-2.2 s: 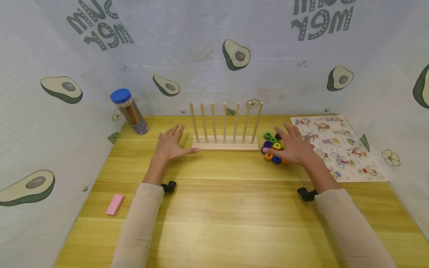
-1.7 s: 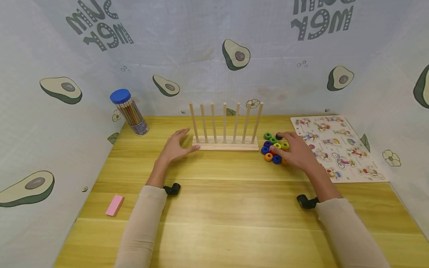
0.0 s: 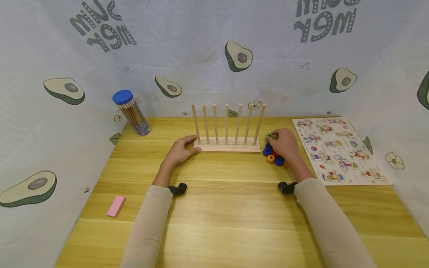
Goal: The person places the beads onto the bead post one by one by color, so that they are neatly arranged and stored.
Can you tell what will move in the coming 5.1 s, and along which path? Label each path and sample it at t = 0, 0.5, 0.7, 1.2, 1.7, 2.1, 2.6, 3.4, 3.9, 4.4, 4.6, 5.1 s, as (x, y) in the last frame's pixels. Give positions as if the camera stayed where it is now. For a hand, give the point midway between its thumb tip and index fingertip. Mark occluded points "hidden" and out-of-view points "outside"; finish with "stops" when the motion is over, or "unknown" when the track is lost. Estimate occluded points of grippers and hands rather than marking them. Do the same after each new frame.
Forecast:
green wooden bead: (271, 136) (272, 128) (275, 124) (273, 113) (249, 109) (229, 105) (206, 100) (192, 102) (199, 142) stops
right hand: (278, 137) (281, 128) (284, 123) (281, 111) (257, 109) (236, 105) (212, 100) (198, 102) (199, 103) (217, 101) (229, 101) (268, 103)

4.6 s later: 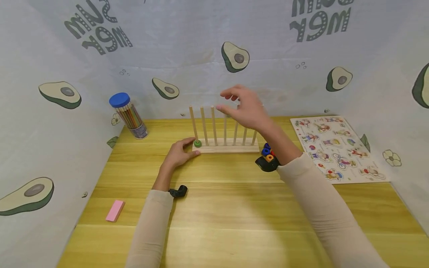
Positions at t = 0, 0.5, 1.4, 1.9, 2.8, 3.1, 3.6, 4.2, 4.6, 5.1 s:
green wooden bead: (273, 142) (273, 142) (273, 142) (274, 141) (274, 142) (274, 142) (273, 143) (276, 129) (277, 112) (243, 101)
right hand: (226, 102) (266, 103) (285, 128) (282, 138) (282, 141) (282, 143) (280, 143) (284, 128) (285, 111) (251, 100)

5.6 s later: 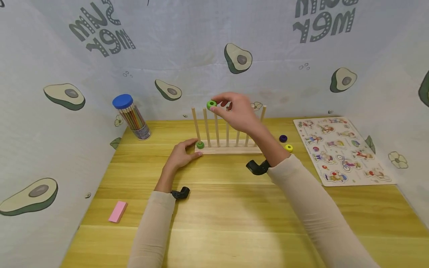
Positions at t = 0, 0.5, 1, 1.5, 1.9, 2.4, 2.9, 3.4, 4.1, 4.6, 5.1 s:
green wooden bead: (211, 105) (194, 103) (192, 108) (200, 141) stops
yellow wooden bead: (289, 148) (289, 148) (289, 148) (289, 148) (289, 148) (289, 148) (289, 148) (289, 148) (289, 148) (290, 147) (291, 138)
right hand: (218, 104) (200, 103) (198, 107) (202, 105) (234, 103) (276, 113) (296, 132) (300, 143) (297, 147) (298, 147) (299, 137)

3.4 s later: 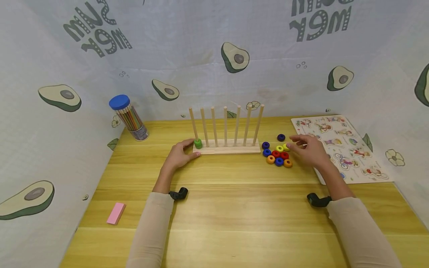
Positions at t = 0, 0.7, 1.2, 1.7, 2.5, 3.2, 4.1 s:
yellow wooden bead: (287, 147) (287, 147) (288, 146) (289, 136) (261, 109) (212, 105) (203, 116)
right hand: (297, 141) (295, 146) (296, 146) (297, 136) (269, 108) (220, 106) (208, 103)

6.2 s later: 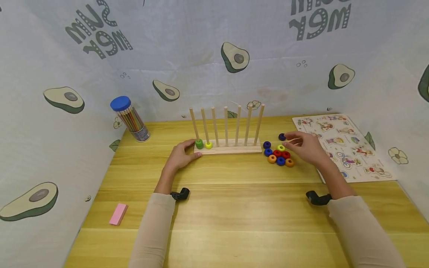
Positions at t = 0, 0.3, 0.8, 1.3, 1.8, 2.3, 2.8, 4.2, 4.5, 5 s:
yellow wooden bead: (281, 148) (281, 148) (280, 148) (281, 148) (280, 146) (284, 136) (275, 112) (203, 105) (203, 115) (208, 142)
right hand: (293, 140) (291, 143) (290, 145) (290, 148) (289, 147) (294, 135) (285, 111) (210, 105) (209, 107) (216, 104)

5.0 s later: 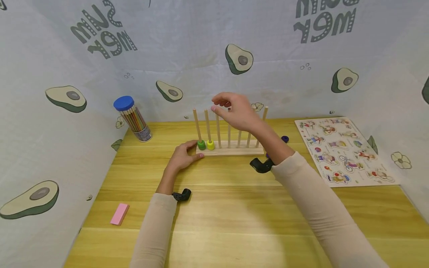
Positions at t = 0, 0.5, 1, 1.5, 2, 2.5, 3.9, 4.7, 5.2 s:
dark purple wooden bead: (285, 139) (285, 139) (285, 139) (285, 139) (285, 139) (285, 138) (289, 123) (245, 103) (219, 105)
right hand: (219, 105) (250, 106) (289, 114) (298, 128) (295, 133) (293, 136) (297, 122) (253, 104) (227, 106)

